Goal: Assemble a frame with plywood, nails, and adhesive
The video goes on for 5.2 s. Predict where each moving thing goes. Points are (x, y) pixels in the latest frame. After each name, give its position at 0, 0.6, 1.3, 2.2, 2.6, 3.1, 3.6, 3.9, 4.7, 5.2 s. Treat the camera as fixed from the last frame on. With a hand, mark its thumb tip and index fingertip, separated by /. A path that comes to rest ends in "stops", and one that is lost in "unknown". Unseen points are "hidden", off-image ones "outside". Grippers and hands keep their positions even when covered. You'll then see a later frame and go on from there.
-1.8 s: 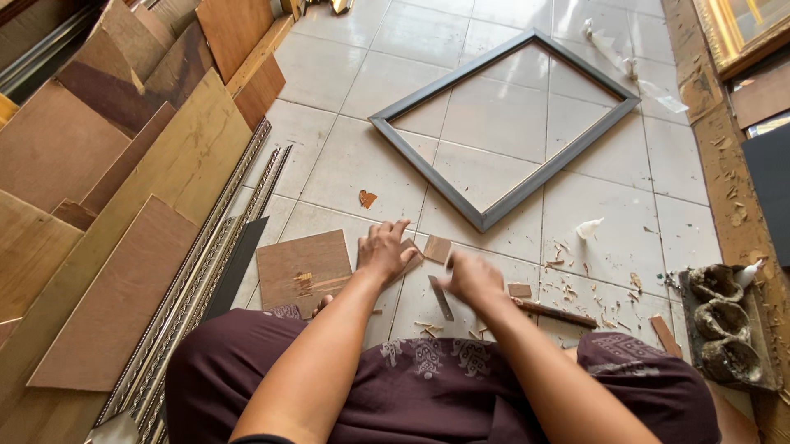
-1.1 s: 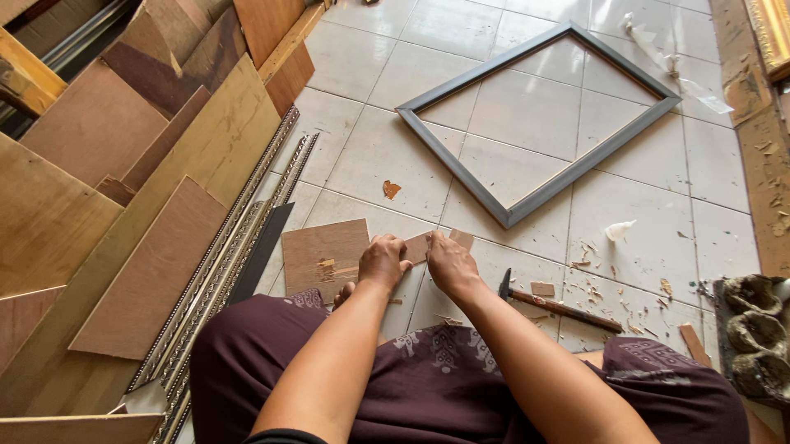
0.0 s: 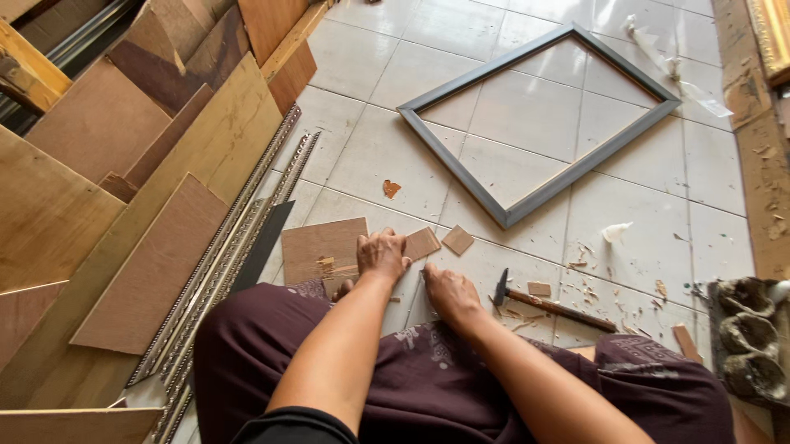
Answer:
metal cutter blade: (423, 273) (439, 293) (429, 279) hidden hidden hidden (446, 277) (451, 247) hidden hidden
trimmed plywood triangle: (422, 243) (444, 238) (420, 248) (423, 240) (424, 241) (426, 242) (428, 242) (434, 237) hidden hidden
small plywood square: hidden (396, 230) (347, 256) stops
left hand: (405, 261)/(403, 252) (399, 238)/(397, 234) (409, 255)/(412, 254) (422, 252)/(419, 250) (423, 251)/(420, 250) (421, 247)/(416, 247) (420, 252)/(415, 249) (425, 237)/(427, 233) (427, 250)/(423, 252) (428, 249)/(423, 252)
right hand: (431, 278)/(431, 281) (434, 242)/(439, 237) (435, 286)/(435, 279) (427, 230)/(438, 233) (425, 228)/(432, 234) (426, 233)/(429, 240) (443, 284)/(451, 289) (450, 254)/(456, 262) (431, 227)/(437, 233) (429, 228)/(435, 233)

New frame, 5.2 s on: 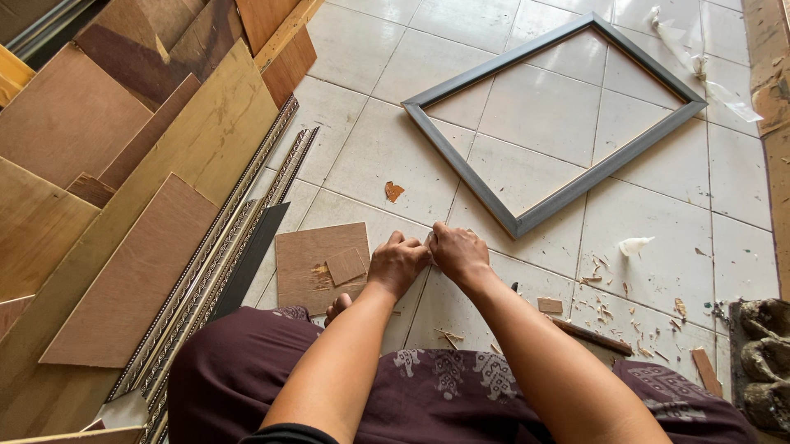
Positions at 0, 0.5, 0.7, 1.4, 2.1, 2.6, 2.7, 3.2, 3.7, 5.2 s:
metal cutter blade: hidden (446, 276) (461, 287) hidden hidden (460, 278) (454, 280) (459, 277) (451, 281) (445, 278)
trimmed plywood triangle: hidden (437, 248) (437, 249) (456, 271) (431, 264) (423, 274) (427, 277) (433, 269) stops
plywood triangle offcut: hidden hidden hidden (437, 270) (442, 308) stops
left hand: (431, 258)/(425, 261) (430, 254)/(429, 246) (429, 259)/(424, 253) (437, 274)/(435, 268) (435, 268)/(413, 261) (426, 276)/(430, 285) (432, 277)/(435, 284) (427, 266)/(438, 276) (429, 265)/(439, 276) (430, 270)/(437, 283)
right hand: (432, 236)/(439, 241) (445, 283)/(451, 288) (462, 294)/(470, 294) (453, 277)/(457, 274) (454, 281)/(454, 275) (468, 294)/(470, 279) (469, 294)/(469, 286) (469, 290)/(466, 278) (466, 288)/(457, 288) (454, 289)/(450, 288)

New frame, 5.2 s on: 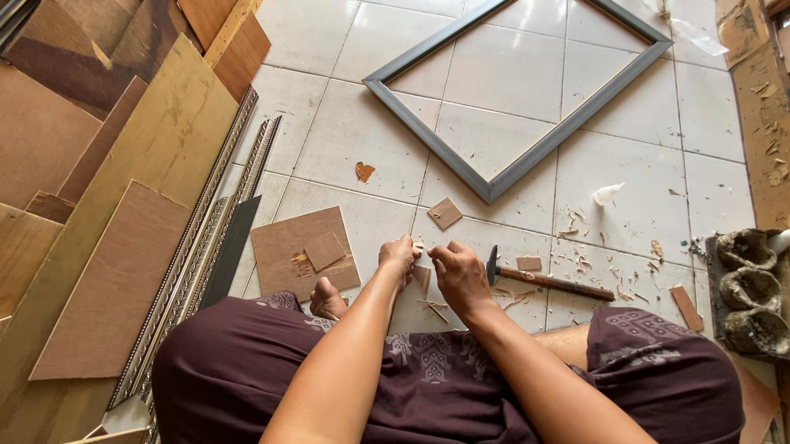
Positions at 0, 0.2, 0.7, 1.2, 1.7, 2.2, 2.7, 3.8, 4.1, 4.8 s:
metal cutter blade: (425, 250) (423, 258) (451, 244) (430, 259) (436, 249) (432, 254) (421, 251) (422, 248) (428, 254) (461, 259)
trimmed plywood triangle: (416, 245) (416, 248) (418, 244) (419, 251) (417, 243) (419, 242) (418, 243) (419, 246) (419, 247) (444, 229)
left hand: (412, 245)/(420, 256) (412, 244)/(420, 256) (426, 245)/(426, 251) (420, 253)/(419, 250) (410, 241)/(412, 251) (412, 242)/(415, 250) (413, 243)/(414, 252) (418, 244)/(416, 252) (417, 243)/(414, 252) (441, 222)/(425, 242)
right hand: (435, 259)/(431, 259) (433, 257)/(427, 253) (456, 257)/(452, 246) (439, 265)/(432, 256) (448, 257)/(439, 250) (447, 256)/(436, 258) (441, 253)/(433, 257) (440, 248)/(431, 252) (443, 252)/(438, 256) (458, 217)/(451, 225)

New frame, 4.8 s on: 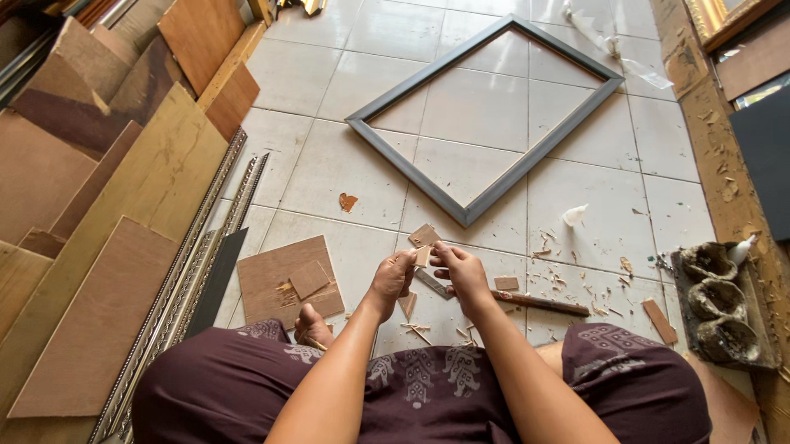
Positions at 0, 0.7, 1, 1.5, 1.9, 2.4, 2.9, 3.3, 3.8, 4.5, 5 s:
gray picture frame: (485, 117) (485, 117) (484, 120) (475, 132) stops
trimmed plywood triangle: (422, 255) (413, 242) (413, 241) (463, 248) (506, 234) (477, 250) (478, 251) (477, 251) (479, 248) (451, 230) (451, 231)
small white glue bottle: (574, 216) (574, 216) (574, 216) (574, 216) (574, 216) (574, 216) (574, 216) (574, 216) (574, 216) (499, 255) (491, 256)
left hand: (419, 249)/(404, 268) (410, 239)/(408, 240) (421, 242)/(414, 238) (470, 247)/(470, 249) (467, 268)/(468, 234) (466, 278)/(474, 248) (468, 277)/(475, 247) (466, 277)/(474, 245) (461, 274)/(478, 240) (452, 276)/(468, 242) (451, 276)/(467, 242)
right hand: (436, 243)/(430, 251) (433, 259)/(446, 265) (470, 234)/(459, 205) (472, 245)/(467, 237) (514, 234)/(519, 235) (481, 246)/(483, 240) (483, 246)/(485, 242) (482, 247)/(484, 242) (556, 216)/(603, 208) (489, 258)/(493, 261) (482, 258)/(485, 264)

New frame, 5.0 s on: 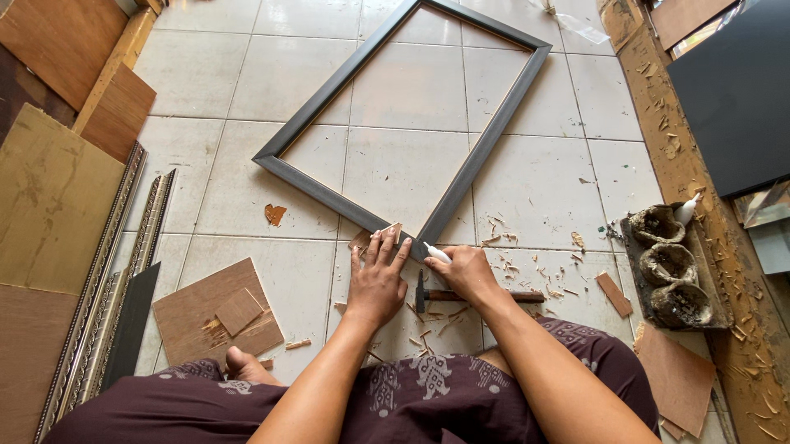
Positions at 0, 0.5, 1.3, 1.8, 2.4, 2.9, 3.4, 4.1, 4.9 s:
small white glue bottle: (437, 254) (436, 255) (443, 256) (437, 254) (432, 258) (429, 262) (419, 256) (425, 257) (482, 219)
left hand: (398, 282)/(411, 242) (398, 282)/(410, 241) (398, 283)/(410, 242) (399, 282)/(411, 242) (392, 274)/(393, 234) (392, 275)/(394, 233) (393, 275)/(394, 233) (378, 259)/(390, 238) (385, 246)/(383, 232)
right hand: (428, 258)/(433, 263) (428, 258)/(434, 262) (435, 264)/(441, 273) (430, 259)/(437, 268) (426, 258)/(436, 270) (423, 265)/(434, 270) (414, 262)/(426, 265) (420, 263)/(431, 269) (470, 227)/(469, 236)

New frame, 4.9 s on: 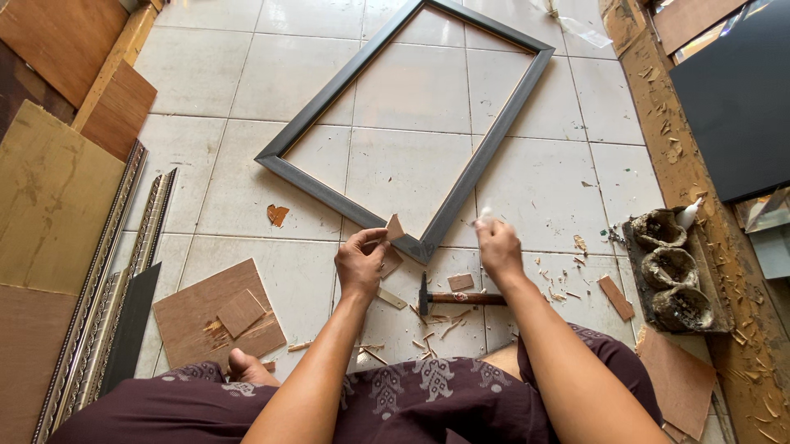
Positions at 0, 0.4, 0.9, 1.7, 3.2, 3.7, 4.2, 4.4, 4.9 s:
trimmed plywood triangle: (394, 229) (418, 239) (417, 239) (422, 247) stops
small white glue bottle: (485, 220) (521, 219) stops
left hand: (388, 246)/(386, 231) (411, 253)/(408, 240) (408, 252)/(407, 241) (400, 252)/(400, 231) (407, 276)/(419, 252) (407, 278)/(419, 254) (410, 283)/(420, 257) (410, 286)/(421, 256) (404, 292)/(419, 255)
right hand: (473, 227)/(471, 236) (513, 223)/(524, 217) (430, 246)/(445, 216) (425, 261)/(434, 230) (428, 251)/(427, 243) (429, 252)/(426, 246) (451, 253)/(432, 243) (448, 257)/(427, 252) (452, 259)/(425, 251)

